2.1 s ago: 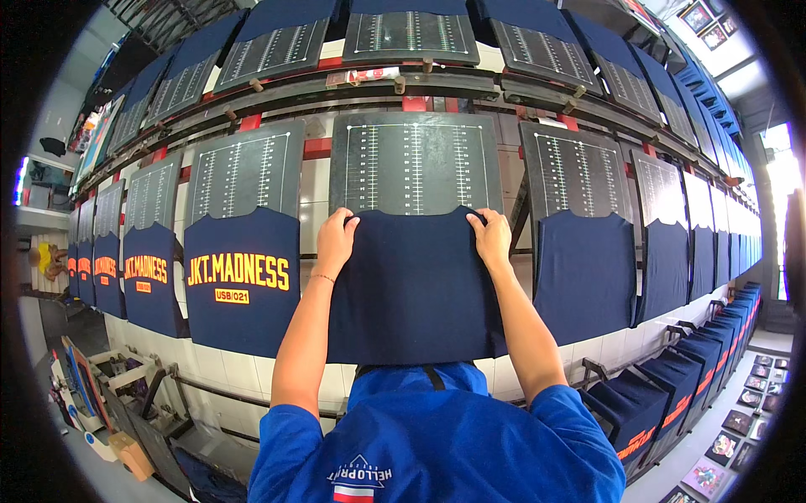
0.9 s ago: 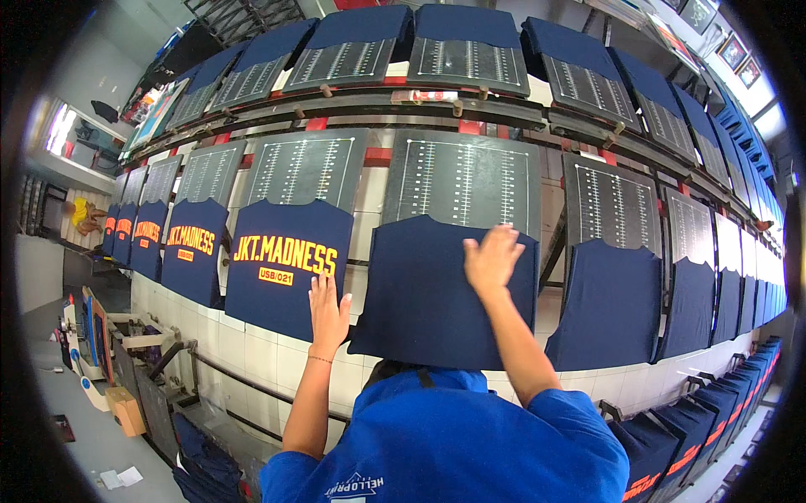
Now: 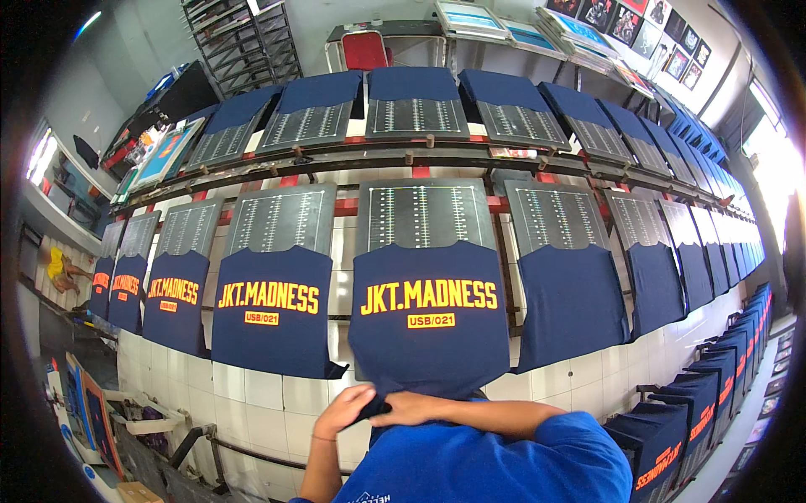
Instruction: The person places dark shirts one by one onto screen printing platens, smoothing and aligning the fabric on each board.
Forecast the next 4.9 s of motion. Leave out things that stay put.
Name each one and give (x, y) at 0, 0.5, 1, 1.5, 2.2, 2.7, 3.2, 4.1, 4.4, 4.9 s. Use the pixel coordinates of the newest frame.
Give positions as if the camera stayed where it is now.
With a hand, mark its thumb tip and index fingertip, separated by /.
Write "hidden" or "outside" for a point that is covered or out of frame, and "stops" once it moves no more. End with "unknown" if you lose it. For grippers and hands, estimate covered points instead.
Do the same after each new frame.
navy printed shirt: (428, 314) (467, 164) (425, 299) (429, 297) (432, 321) stops
left hand: (373, 393)/(378, 396) (336, 240)/(334, 230) (328, 368)/(334, 355) (343, 355)/(346, 357) (352, 382)/(348, 379) (382, 264)/(376, 261) (382, 263)/(376, 262) (365, 285)/(355, 266) (375, 314)/(361, 294) (343, 372)/(344, 374)
right hand: (376, 420)/(387, 411) (590, 87)/(573, 82) (539, 283)/(530, 281) (513, 345)/(509, 344) (514, 362)/(517, 359) (478, 263)/(487, 262) (476, 260)/(481, 259) (468, 295)/(468, 273) (422, 285)/(439, 259) (505, 274)/(524, 258)

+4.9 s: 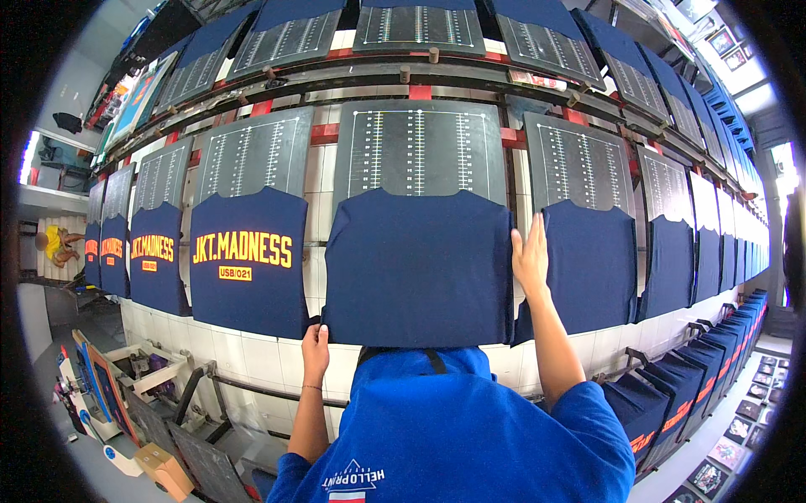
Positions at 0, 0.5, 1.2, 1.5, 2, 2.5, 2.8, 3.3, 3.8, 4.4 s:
navy printed shirt: (419, 270) (417, 270) (582, 272) stops
navy printed shirt: (247, 262) (247, 262) (247, 262) (247, 262) (232, 269) (137, 175) (172, 276) (253, 244) (248, 248) (250, 251)
left hand: (323, 327)/(325, 326) (315, 331)/(314, 334) (308, 254)/(286, 237) (208, 261)/(194, 250) (207, 337)/(216, 334) (137, 220)/(138, 214) (128, 301)/(122, 294) (200, 287)/(207, 279) (201, 314)/(202, 320) (193, 278)/(193, 283)
right hand: (514, 232)/(538, 215) (517, 316)/(521, 319) (413, 221)/(445, 197) (390, 223)/(415, 200) (205, 361)/(223, 348) unknown

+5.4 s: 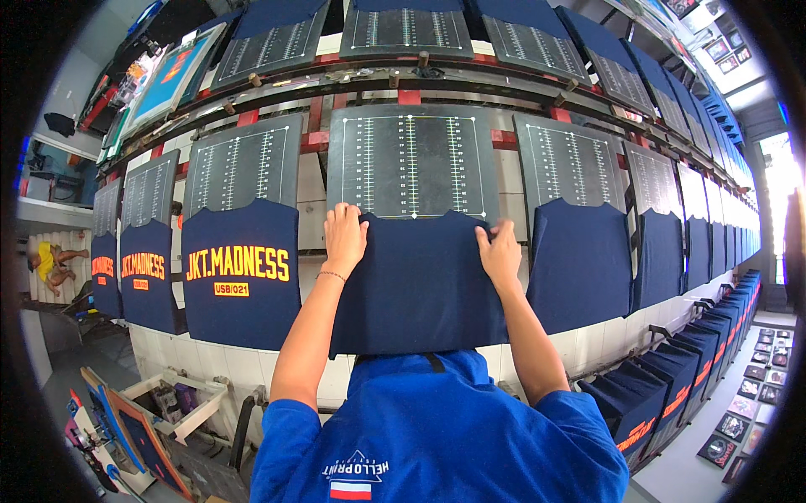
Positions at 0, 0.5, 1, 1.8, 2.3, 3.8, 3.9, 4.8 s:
navy printed shirt: (239, 274) (239, 274) (239, 274) (239, 274) (239, 274) (160, 267) (177, 270) (249, 265)
left hand: (363, 223)/(358, 214) (370, 215)/(362, 207) (370, 203)/(363, 199) (320, 320)/(317, 320) (241, 341)/(241, 341) (137, 321)/(134, 312) (152, 326)/(150, 319) (196, 319)/(202, 315)
right hand: (480, 231)/(499, 223) (475, 212)/(480, 210) (474, 201)/(479, 202) (369, 248)/(387, 213) (537, 230)/(563, 223) (273, 258)/(276, 244) (281, 275)/(282, 264) (331, 326)/(333, 323)

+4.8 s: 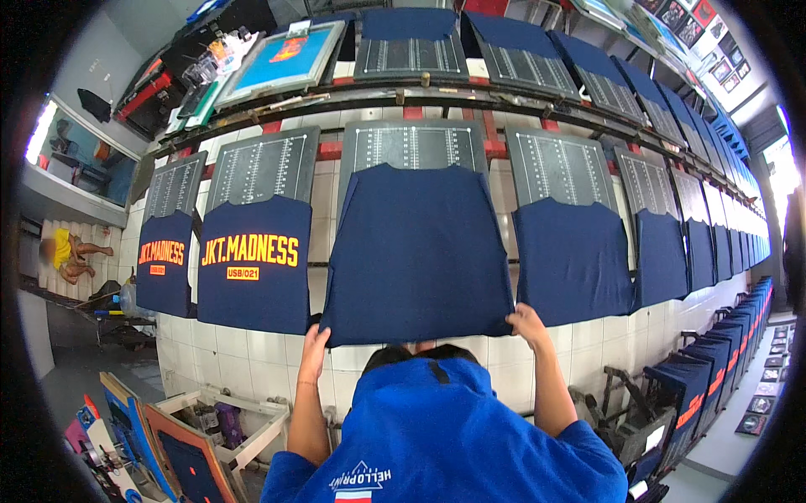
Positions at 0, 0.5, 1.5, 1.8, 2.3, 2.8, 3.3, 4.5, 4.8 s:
navy printed shirt: (419, 255) (423, 267) (419, 266) (418, 266) (418, 266) (410, 272) (426, 267) stops
navy printed shirt: (253, 263) (253, 263) (253, 263) (253, 263) (253, 263) (253, 263) (253, 263) (141, 249) (217, 263)
left hand: (327, 320)/(330, 317) (338, 316)/(332, 313) (373, 206)/(368, 204) (387, 250)/(386, 225) (370, 291)/(354, 268) (332, 331)/(336, 338) (200, 308)/(210, 308) (114, 277)/(109, 268) (176, 327)/(176, 314)
right hand: (505, 312)/(503, 310) (497, 303)/(500, 298) (465, 201)/(471, 201) (462, 218)/(467, 203) (378, 251)/(385, 220) (488, 281)/(509, 261) (352, 263)/(359, 247) (254, 205)/(258, 185) (325, 305)/(321, 305)

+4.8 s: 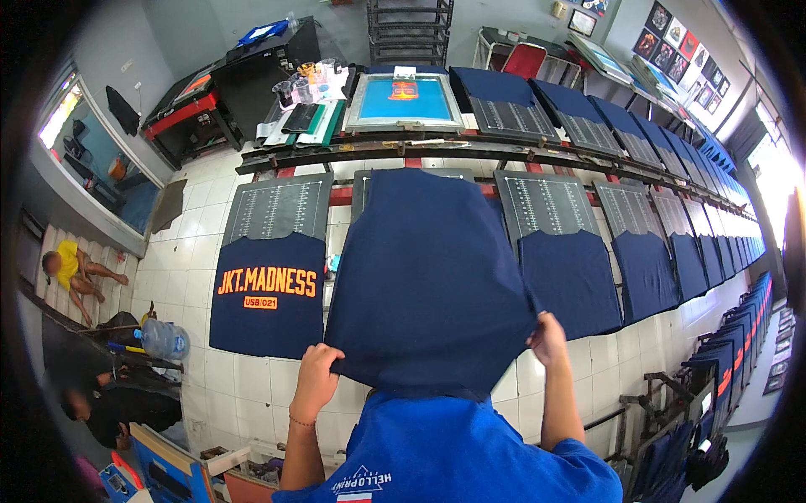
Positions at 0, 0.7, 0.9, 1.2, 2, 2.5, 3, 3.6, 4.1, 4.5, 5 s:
navy printed shirt: (428, 283) (421, 280) (425, 291) (425, 291) (429, 303) (422, 298) (412, 293) stops
navy printed shirt: (267, 294) (267, 294) (267, 294) (267, 294) (267, 294) (267, 294) (267, 294) (267, 294) (267, 294) (286, 294) (248, 285)
left hand: (338, 366)/(340, 350) (340, 344)/(336, 345) (344, 350)/(340, 347) (350, 340)/(341, 339) (384, 275)/(368, 272) (375, 242)/(369, 242) (405, 273)/(401, 252) (363, 332)/(343, 315) (258, 341)/(242, 336) (214, 323)/(237, 326) (214, 320)/(212, 304)
right hand: (541, 311)/(534, 313) (503, 340)/(503, 339) (503, 335)/(504, 337) (499, 330)/(499, 330) (477, 276)/(492, 270) (464, 243)/(472, 242) (437, 261)/(445, 241) (374, 269)/(382, 242) (438, 250)/(457, 233) (279, 302)/(282, 290) (209, 298)/(213, 303)

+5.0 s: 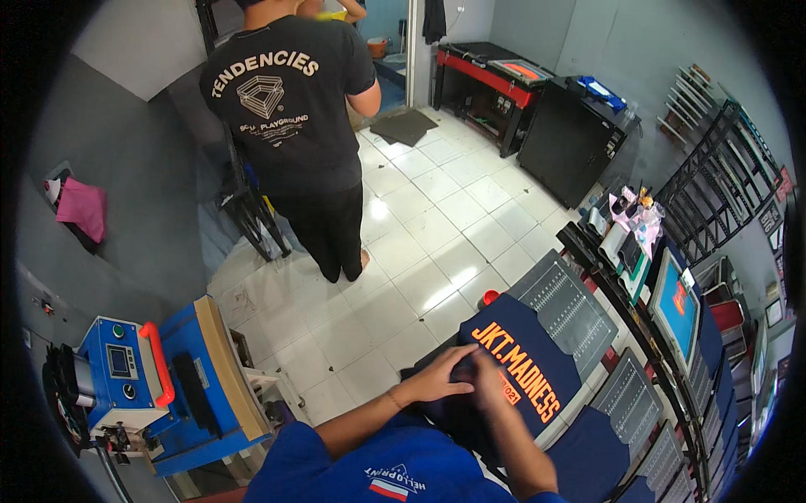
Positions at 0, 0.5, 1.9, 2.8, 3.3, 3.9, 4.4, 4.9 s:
navy printed shirt: (516, 371) (642, 315) (496, 373) (485, 387) (492, 388) (495, 381) (496, 380) (491, 372)
left hand: (475, 384)/(477, 358) (531, 278)/(549, 262) (415, 357)/(418, 353) (425, 362)/(419, 354) (484, 335)/(475, 326) (518, 314)/(514, 309) (518, 311)/(515, 306) (463, 295)/(460, 273)
right hand: (481, 353)/(473, 352) (737, 380)/(733, 365) (496, 471)/(500, 473) (502, 467)/(505, 471) (553, 404)/(568, 403) (567, 375)/(570, 379) (567, 372)/(571, 375) (557, 380)/(579, 382)

